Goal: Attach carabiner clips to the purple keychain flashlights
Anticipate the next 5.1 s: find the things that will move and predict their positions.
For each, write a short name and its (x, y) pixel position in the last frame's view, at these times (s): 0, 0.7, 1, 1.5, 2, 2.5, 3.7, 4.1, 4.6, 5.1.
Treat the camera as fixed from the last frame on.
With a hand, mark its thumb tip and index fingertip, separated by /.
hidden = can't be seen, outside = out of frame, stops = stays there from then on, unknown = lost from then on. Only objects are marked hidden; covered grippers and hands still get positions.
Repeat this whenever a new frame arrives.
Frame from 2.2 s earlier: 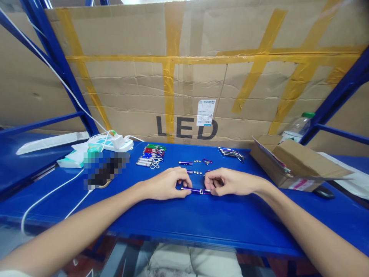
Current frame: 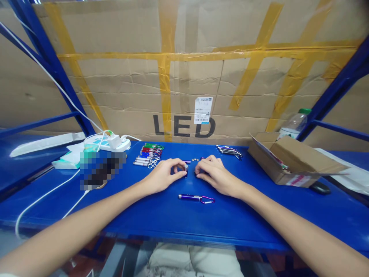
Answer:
purple keychain flashlight: (183, 169) (186, 173) (187, 175) (187, 175) (187, 175) (186, 173) (183, 169) (184, 169) (188, 175) (187, 175)
left hand: (186, 172)/(187, 169) (190, 177)/(191, 174) (191, 179)/(193, 177) (192, 180)/(193, 179) (192, 180)/(193, 178) (190, 177)/(190, 174) (188, 173)/(187, 170) (188, 174)/(188, 170) (191, 179)/(193, 178) (192, 180)/(193, 178)
right hand: (198, 173)/(197, 176) (194, 172)/(197, 163) (192, 172)/(193, 157) (191, 174)/(191, 158) (191, 174)/(190, 160) (198, 165)/(192, 162) (197, 178)/(193, 176) (198, 175)/(192, 171) (196, 172)/(190, 163) (193, 173)/(189, 164)

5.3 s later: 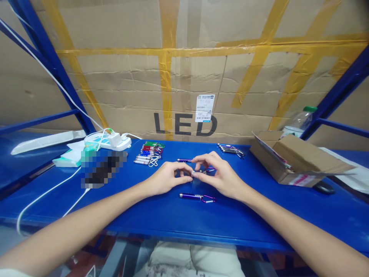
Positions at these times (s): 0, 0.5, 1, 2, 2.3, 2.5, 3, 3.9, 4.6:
purple keychain flashlight: (189, 174) (185, 167) (186, 168) (188, 173) (188, 172) (188, 172) (185, 167) (184, 170) (183, 171)
left hand: (193, 178)/(194, 176) (189, 172)/(190, 168) (189, 173)/(190, 169) (191, 177)/(194, 175) (192, 178)/(195, 175) (192, 177)/(194, 174) (188, 170)/(192, 167) (192, 172)/(192, 174) (189, 173)/(190, 171)
right hand: (196, 171)/(192, 163) (203, 172)/(198, 170) (197, 178)/(194, 175) (197, 171)/(191, 161) (195, 171)/(191, 162) (199, 165)/(195, 160) (205, 171)/(206, 175) (198, 169)/(198, 172) (193, 171)/(197, 174)

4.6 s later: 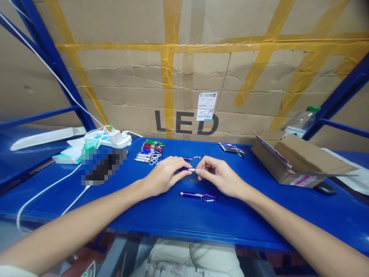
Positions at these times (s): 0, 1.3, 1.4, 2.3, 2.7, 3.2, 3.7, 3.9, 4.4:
purple carabiner clip: (212, 168) (212, 168) (212, 168) (212, 168) (209, 167) (205, 164) (205, 162) (203, 163) (200, 162)
flashlight end cap with ring: (194, 170) (195, 169) (194, 169) (192, 169) (192, 166) stops
left hand: (190, 172)/(191, 170) (195, 169)/(193, 176) (195, 168)/(194, 178) (192, 171)/(193, 170) (191, 168)/(191, 168) stops
right hand: (195, 169)/(198, 173) (199, 170)/(196, 173) (199, 171)/(196, 172) (213, 159)/(210, 160) (211, 168)/(210, 170) (206, 163)/(207, 164) (206, 161)/(200, 163) (205, 164)/(196, 162) (204, 165)/(193, 160)

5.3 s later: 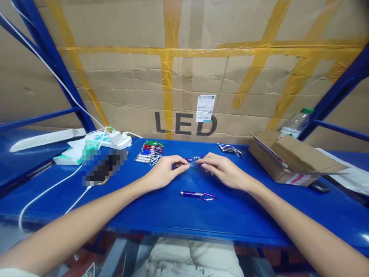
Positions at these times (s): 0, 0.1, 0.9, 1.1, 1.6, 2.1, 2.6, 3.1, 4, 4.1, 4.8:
purple keychain flashlight: (181, 164) (181, 164) (183, 165) (182, 165) (184, 168) (184, 170) (184, 170) (184, 166) (185, 163) (186, 163) (190, 169)
left hand: (190, 167)/(190, 167) (190, 167)/(190, 167) (190, 165)/(189, 171) (190, 165)/(190, 171) (191, 169)/(193, 172) (191, 171)/(193, 175) (192, 172)/(192, 176) (190, 167)/(191, 171) (188, 166)/(189, 162) (188, 166)/(189, 162) (190, 166)/(187, 174)
right hand: (203, 165)/(194, 164) (203, 165)/(194, 164) (202, 168)/(191, 166) (200, 170)/(195, 170) (200, 169)/(196, 166) (199, 170)/(193, 167) (197, 171)/(191, 168) (198, 171)/(192, 167) (203, 160)/(201, 163) (203, 159)/(202, 164) (203, 159)/(205, 169)

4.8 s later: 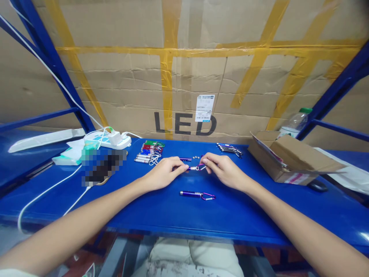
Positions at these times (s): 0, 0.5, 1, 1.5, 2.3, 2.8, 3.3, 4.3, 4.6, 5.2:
purple keychain flashlight: (190, 168) (191, 179) (191, 188) stops
purple keychain flashlight: (186, 159) (186, 159) (186, 159) (186, 159) (182, 160) (182, 164) (183, 161) (190, 169) stops
purple carabiner clip: (202, 167) (203, 180) (204, 188) stops
flashlight end cap with ring: (197, 168) (198, 180) (199, 189) stops
silver button battery: (194, 157) (194, 157) (194, 157) (194, 157) hidden hidden (200, 162) (195, 166) (194, 169) (194, 170)
left hand: (189, 166)/(187, 174) (192, 177)/(190, 180) (194, 187)/(191, 187) (193, 184)/(190, 186) (182, 166)/(183, 163) (183, 166)/(185, 161) (186, 167)/(187, 163) (192, 175)/(192, 172) (194, 176)/(194, 174) (194, 177)/(194, 175)
right hand: (203, 159)/(205, 169) (203, 173)/(202, 178) (206, 183)/(209, 186) (205, 179)/(210, 184) (201, 163)/(194, 162) (199, 167)/(197, 168) (201, 161)/(203, 163) (197, 168)/(194, 155) (194, 172)/(192, 157) (193, 173)/(191, 159)

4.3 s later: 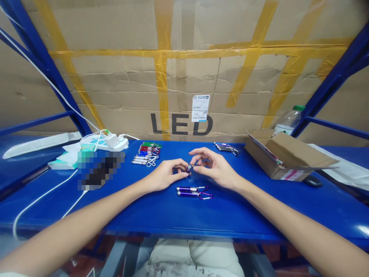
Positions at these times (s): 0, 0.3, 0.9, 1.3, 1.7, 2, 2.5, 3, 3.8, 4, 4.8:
right hand: (193, 168)/(190, 155) (190, 172)/(189, 157) (190, 173)/(188, 159) (192, 172)/(188, 158) (202, 165)/(192, 161) (202, 164)/(193, 163) (201, 167)/(194, 164) (202, 170)/(192, 163) (194, 170)/(186, 158) (193, 171)/(186, 159) (201, 156)/(197, 150)

